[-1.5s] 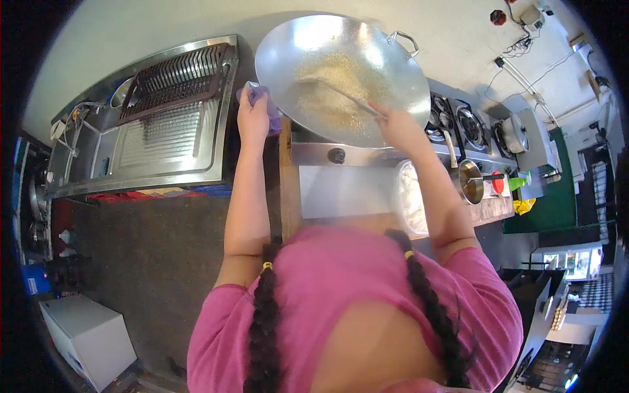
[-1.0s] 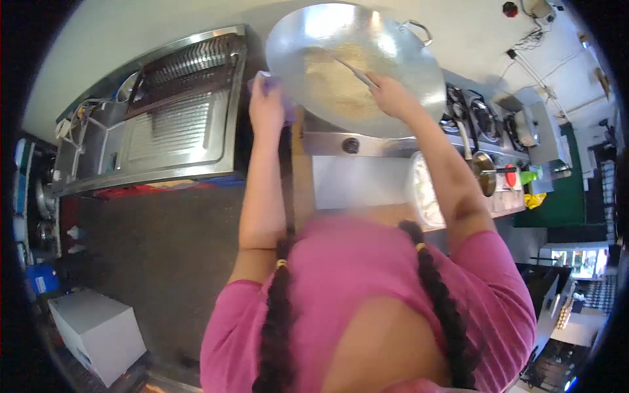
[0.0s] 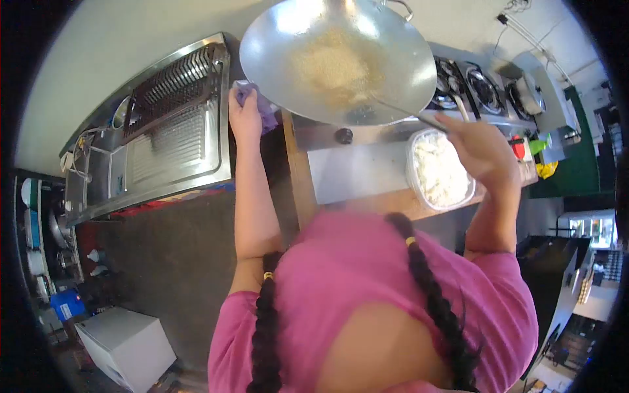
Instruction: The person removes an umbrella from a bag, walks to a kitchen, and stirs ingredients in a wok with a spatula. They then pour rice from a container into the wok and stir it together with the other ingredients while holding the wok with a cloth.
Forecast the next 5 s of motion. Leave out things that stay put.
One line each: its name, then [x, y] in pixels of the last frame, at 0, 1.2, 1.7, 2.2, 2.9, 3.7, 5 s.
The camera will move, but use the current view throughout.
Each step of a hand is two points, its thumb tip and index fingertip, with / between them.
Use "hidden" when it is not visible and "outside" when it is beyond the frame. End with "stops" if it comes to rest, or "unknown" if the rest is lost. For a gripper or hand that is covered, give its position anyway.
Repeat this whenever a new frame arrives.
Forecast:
metal spatula: [398, 109] [406, 112] [384, 100] [386, 103] [386, 103] [372, 68] [416, 63]
purple cloth: [255, 106] [250, 104] [235, 138] [260, 174] [238, 146] [219, 113] [248, 102]
left hand: [251, 87]/[246, 83] [248, 86]/[242, 80] [215, 130]/[221, 119] [238, 166]/[254, 156] [213, 138]/[227, 125] [227, 99]/[215, 88] [245, 88]/[225, 100]
right hand: [454, 133]/[439, 111] [450, 131]/[441, 110] [421, 140]/[415, 118] [247, 372]/[204, 382] [576, 286]/[566, 300] [426, 76]/[418, 67] [446, 44]/[469, 46]

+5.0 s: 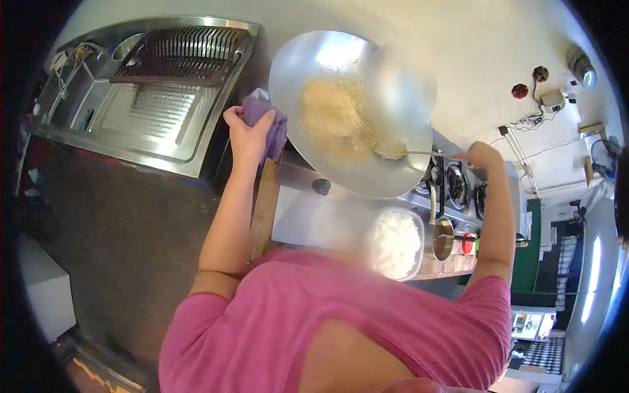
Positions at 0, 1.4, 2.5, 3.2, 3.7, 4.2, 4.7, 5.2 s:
metal spatula: [421, 153] [393, 151] [417, 122] [400, 122] [372, 108] [375, 135] [393, 151] [375, 87]
right hand: [455, 150]/[472, 158] [423, 154]/[439, 165] [446, 128]/[464, 133] [444, 122]/[460, 130] [411, 116]/[429, 120] [412, 139]/[426, 149] [434, 156]/[451, 165] [413, 112]/[416, 110]

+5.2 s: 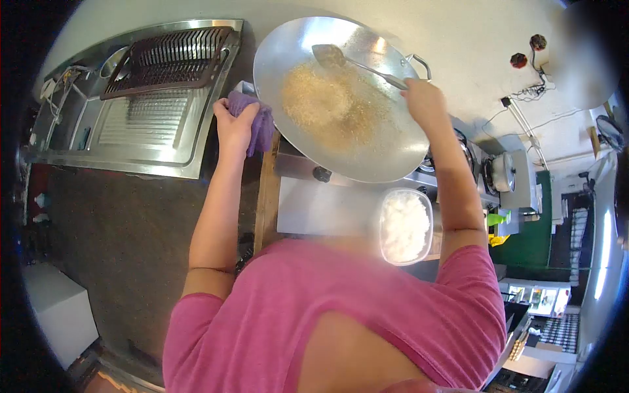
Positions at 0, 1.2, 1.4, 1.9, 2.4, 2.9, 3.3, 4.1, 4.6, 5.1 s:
metal spatula: [364, 67] [353, 131] [371, 162] [323, 152] [364, 152] [352, 137] [357, 149] stops
purple cloth: [252, 120] [252, 130] [254, 129] [250, 133] [254, 128] [240, 148] [297, 239] [426, 288] [311, 280] [246, 254]
left hand: [255, 102]/[232, 97] [256, 106]/[251, 104] [260, 107]/[256, 100] [259, 110]/[256, 102] [257, 107]/[249, 101] [221, 118]/[251, 118] [290, 206]/[310, 215] [431, 268]/[435, 271] [304, 265]/[321, 253] [228, 240]/[247, 225]
right hand: [405, 88]/[409, 86] [404, 180]/[400, 158] [423, 236]/[421, 214] [352, 220]/[356, 218] [416, 213]/[412, 194] [368, 196]/[377, 173] [363, 252]/[369, 237] [392, 303]/[376, 305] [391, 287]/[382, 281] [385, 259]/[389, 250]

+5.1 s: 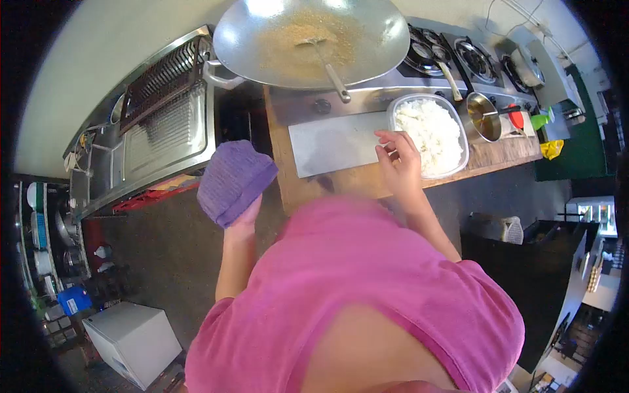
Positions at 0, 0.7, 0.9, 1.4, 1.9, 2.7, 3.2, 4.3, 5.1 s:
metal spatula: [325, 65] [335, 37] [342, 29] [311, 6] [322, 42] [370, 41] [352, 28] [337, 11] [337, 13]
purple cloth: [236, 182] [230, 171] [212, 142] [211, 102] [208, 95] [222, 80] stops
left hand: [216, 173]/[228, 154] [219, 155]/[227, 140] [196, 135]/[202, 125] [190, 95]/[196, 77] [189, 93]/[193, 74] [213, 69]/[200, 78] stops
right hand: [380, 146]/[377, 133] [367, 46]/[367, 42] [382, 15]/[373, 8] [345, 5]/[342, 1] [364, 39]/[349, 28] [426, 38]/[403, 21] [398, 19]/[396, 13] outside outside

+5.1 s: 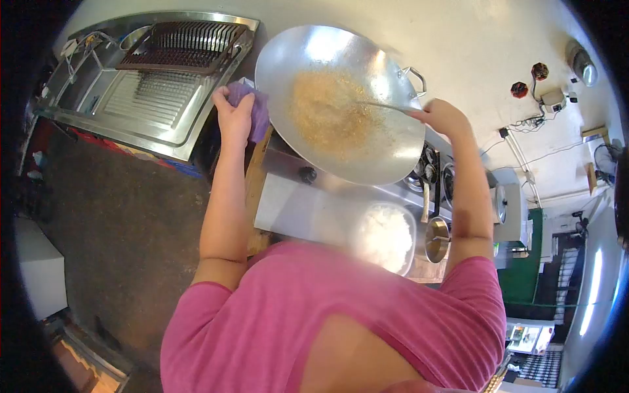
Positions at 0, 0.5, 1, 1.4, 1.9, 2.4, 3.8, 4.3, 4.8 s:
metal spatula: [378, 104] [364, 111] [395, 143] [361, 100] [363, 122] [395, 134] [391, 122] [351, 103] [376, 143]
right hand: [412, 109]/[427, 117] [388, 120]/[400, 128] [433, 144]/[448, 155] [397, 105]/[413, 108] [396, 128]/[405, 136] [436, 137]/[447, 139] [433, 131]/[448, 133] [390, 107]/[406, 107] [419, 142]/[431, 149]

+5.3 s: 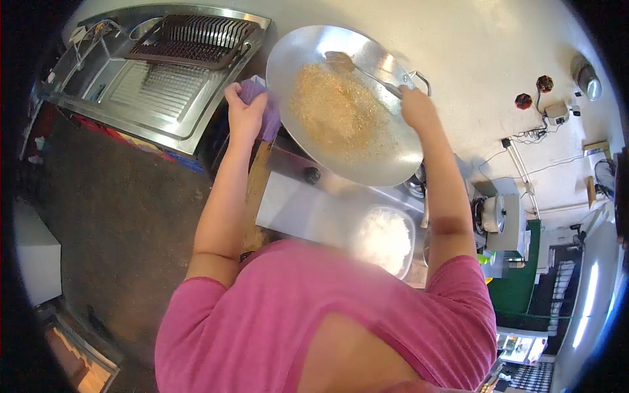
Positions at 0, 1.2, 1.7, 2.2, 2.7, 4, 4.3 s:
metal spatula: [367, 74] [361, 136] [377, 156] [374, 164] [366, 167] [366, 167] hidden
purple cloth: [259, 108] [256, 108] [258, 110] [258, 108] [269, 186] [379, 243] [379, 243]
clear plastic container of rice: [382, 242] [382, 242] [382, 242] [382, 242] [382, 242] [433, 284] [462, 214]
left hand: [263, 92]/[239, 84] [264, 92]/[246, 82] [265, 93]/[247, 82] [265, 91]/[248, 82] [283, 158]/[282, 157] [421, 266]/[419, 252] [482, 177]/[479, 170]
right hand: [404, 98]/[403, 90] [417, 175]/[408, 157] [417, 199]/[412, 180] [413, 219]/[412, 195] [433, 249]/[441, 242] [457, 308]/[451, 302] [483, 271]/[474, 255]

